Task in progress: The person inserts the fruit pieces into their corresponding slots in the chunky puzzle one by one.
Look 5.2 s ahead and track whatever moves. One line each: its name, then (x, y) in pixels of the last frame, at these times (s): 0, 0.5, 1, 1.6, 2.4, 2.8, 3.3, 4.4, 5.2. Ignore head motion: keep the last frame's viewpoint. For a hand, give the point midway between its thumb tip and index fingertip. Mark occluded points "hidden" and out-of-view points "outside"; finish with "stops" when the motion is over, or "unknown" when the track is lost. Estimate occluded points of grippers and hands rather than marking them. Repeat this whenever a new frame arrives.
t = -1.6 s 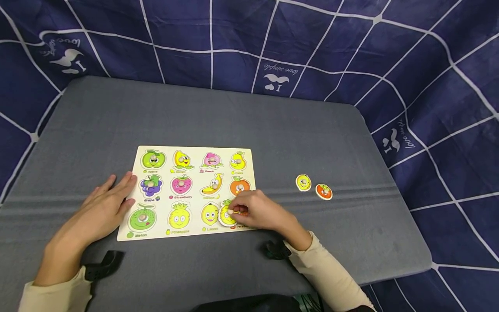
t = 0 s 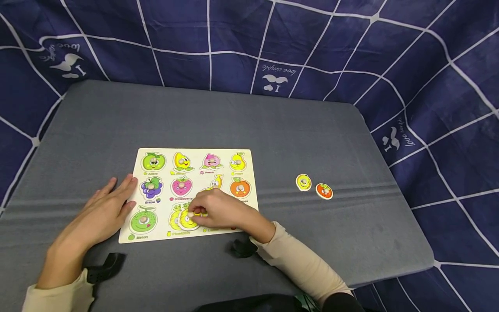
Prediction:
right hand: (186, 219) (177, 220) (176, 220) (177, 219) (199, 209) (213, 205) (231, 198) (262, 190) (294, 184)

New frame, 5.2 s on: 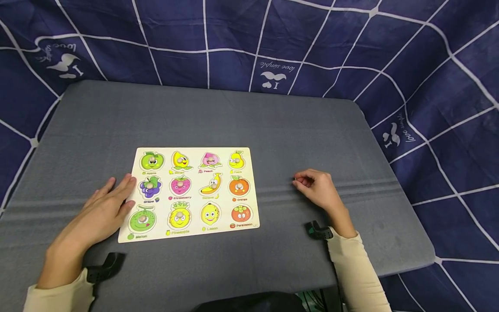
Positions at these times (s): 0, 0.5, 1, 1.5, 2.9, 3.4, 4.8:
yellow lemon puzzle piece: (302, 180) (303, 180) (303, 180) (303, 180) (286, 188) (279, 191) (256, 201)
right hand: (293, 182) (303, 182) (303, 181) (303, 181) (287, 191) (278, 194) (253, 203)

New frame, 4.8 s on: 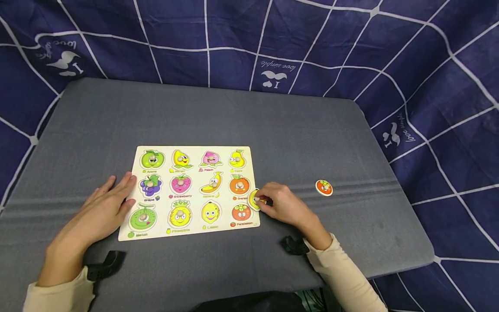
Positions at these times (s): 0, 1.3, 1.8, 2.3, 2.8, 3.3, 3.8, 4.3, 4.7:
yellow lemon puzzle piece: (257, 200) (231, 209) (221, 210) (213, 211) stops
right hand: (254, 202) (226, 213) (217, 215) (208, 215) (205, 216) (205, 216) (206, 216) (235, 201) (257, 195)

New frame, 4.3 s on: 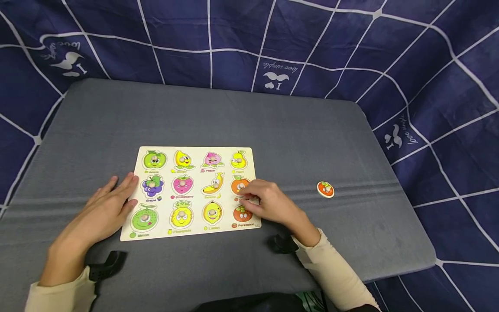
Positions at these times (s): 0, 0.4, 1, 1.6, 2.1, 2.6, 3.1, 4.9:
orange-red persimmon puzzle piece: (325, 189) (325, 189) (325, 189) (325, 189) (325, 189) (325, 189) (325, 190) (311, 189)
right hand: (236, 202) (258, 196) (288, 190) (310, 189) (323, 189) (329, 190) (328, 192) (314, 193)

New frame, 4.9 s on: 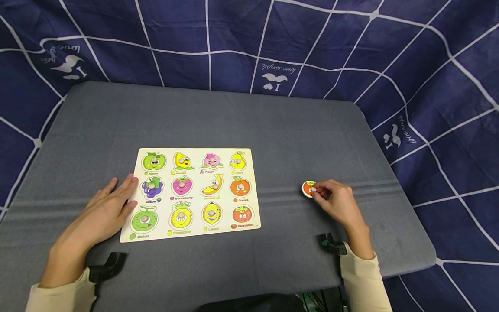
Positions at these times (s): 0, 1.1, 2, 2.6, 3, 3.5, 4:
orange-red persimmon puzzle piece: (310, 189) (293, 191) (276, 195) (266, 199) (259, 202) (249, 207) hidden
right hand: (314, 193) (296, 195) (278, 199) (268, 202) (260, 205) (250, 210) unknown

